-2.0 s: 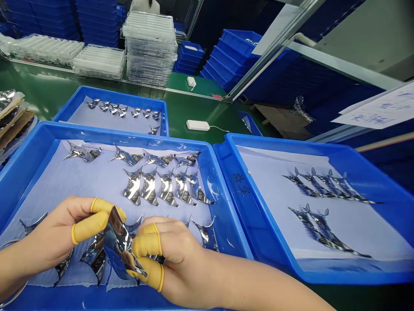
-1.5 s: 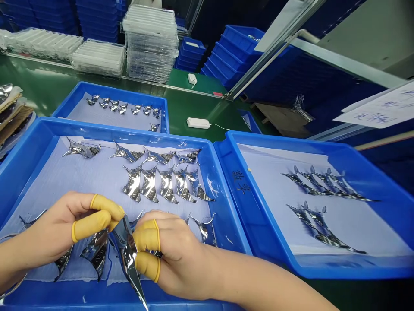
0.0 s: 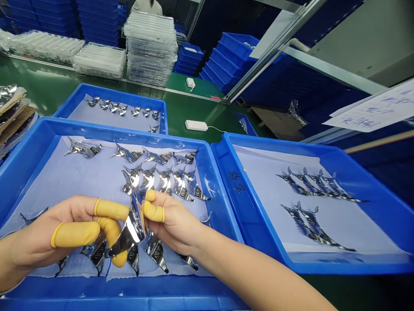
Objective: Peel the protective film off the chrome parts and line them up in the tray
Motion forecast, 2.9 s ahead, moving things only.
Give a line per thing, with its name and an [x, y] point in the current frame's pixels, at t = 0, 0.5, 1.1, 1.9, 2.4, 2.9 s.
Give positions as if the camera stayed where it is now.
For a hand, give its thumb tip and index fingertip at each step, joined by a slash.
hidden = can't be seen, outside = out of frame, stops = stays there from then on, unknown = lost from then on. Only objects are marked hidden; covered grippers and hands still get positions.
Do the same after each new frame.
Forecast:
curved chrome part: [132, 226] [130, 223] [131, 226] [127, 219] [134, 222] [126, 223]
left hand: [110, 228]/[140, 214] [108, 221]/[121, 236] [120, 216]/[127, 219] [116, 222]/[119, 230] [117, 251]/[123, 260] [111, 231]/[106, 243]
right hand: [141, 208]/[143, 209] [141, 206]/[146, 212] [135, 225]/[142, 223] [131, 225]/[140, 223] [135, 219]/[126, 223] [136, 222]/[137, 228]

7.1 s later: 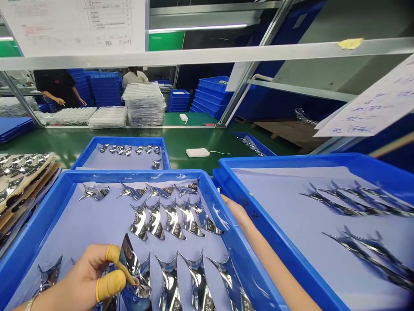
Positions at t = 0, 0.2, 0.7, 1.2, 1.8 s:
curved chrome part: [133, 275] [131, 275] [117, 282] [113, 279] [110, 282]
small metal blade: hidden [240, 193] [140, 246] hidden hidden
left hand: [124, 275]/[129, 281] [123, 275]/[127, 284] [110, 283]/[115, 297] [106, 284]/[114, 293] [102, 285]/[113, 292]
right hand: [209, 185]/[206, 186] [236, 188]/[231, 188] [147, 252]/[129, 243] [132, 309]/[121, 282] [131, 300]/[116, 280]

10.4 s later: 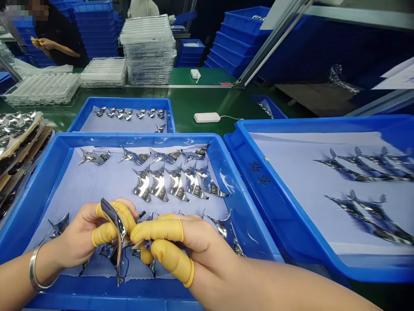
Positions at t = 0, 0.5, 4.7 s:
curved chrome part: [118, 235] [120, 241] [134, 208]
left hand: [115, 229]/[125, 232] [115, 235]/[127, 239] [133, 220]/[126, 206]
right hand: [150, 245]/[128, 244] [149, 251]/[127, 244] [131, 221]/[133, 217]

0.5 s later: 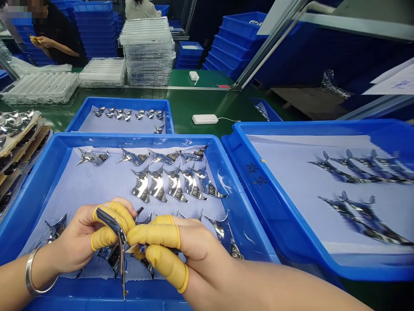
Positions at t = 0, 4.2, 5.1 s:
curved chrome part: [119, 242] [131, 207] [137, 197]
left hand: [114, 235]/[126, 240] [132, 220]/[124, 207] [84, 177]/[94, 172]
right hand: [149, 252]/[127, 245] [130, 221]/[132, 218] [136, 184]/[140, 192]

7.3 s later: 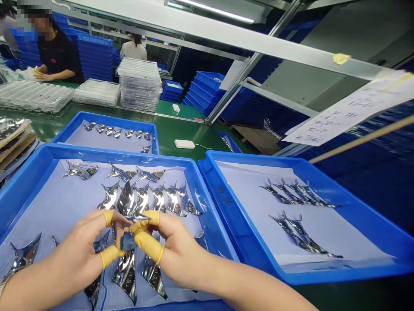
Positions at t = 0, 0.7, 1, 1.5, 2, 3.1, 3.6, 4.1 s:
curved chrome part: [129, 214] [135, 234] [135, 238] [132, 250] [133, 250] [142, 223] [140, 232] [133, 228]
left hand: [122, 240]/[129, 227] [127, 261]/[134, 247] [124, 259]/[131, 254] [120, 242]/[133, 233] [118, 245]/[134, 232] [126, 252]/[141, 247] [106, 294]/[124, 250] [110, 238]/[123, 250]
right hand: [138, 235]/[131, 239] [140, 250]/[142, 255] [141, 250]/[145, 263] [140, 250]/[144, 264] [140, 250]/[138, 260] [155, 212]/[153, 220] [143, 210]/[143, 216] [144, 212]/[146, 221]

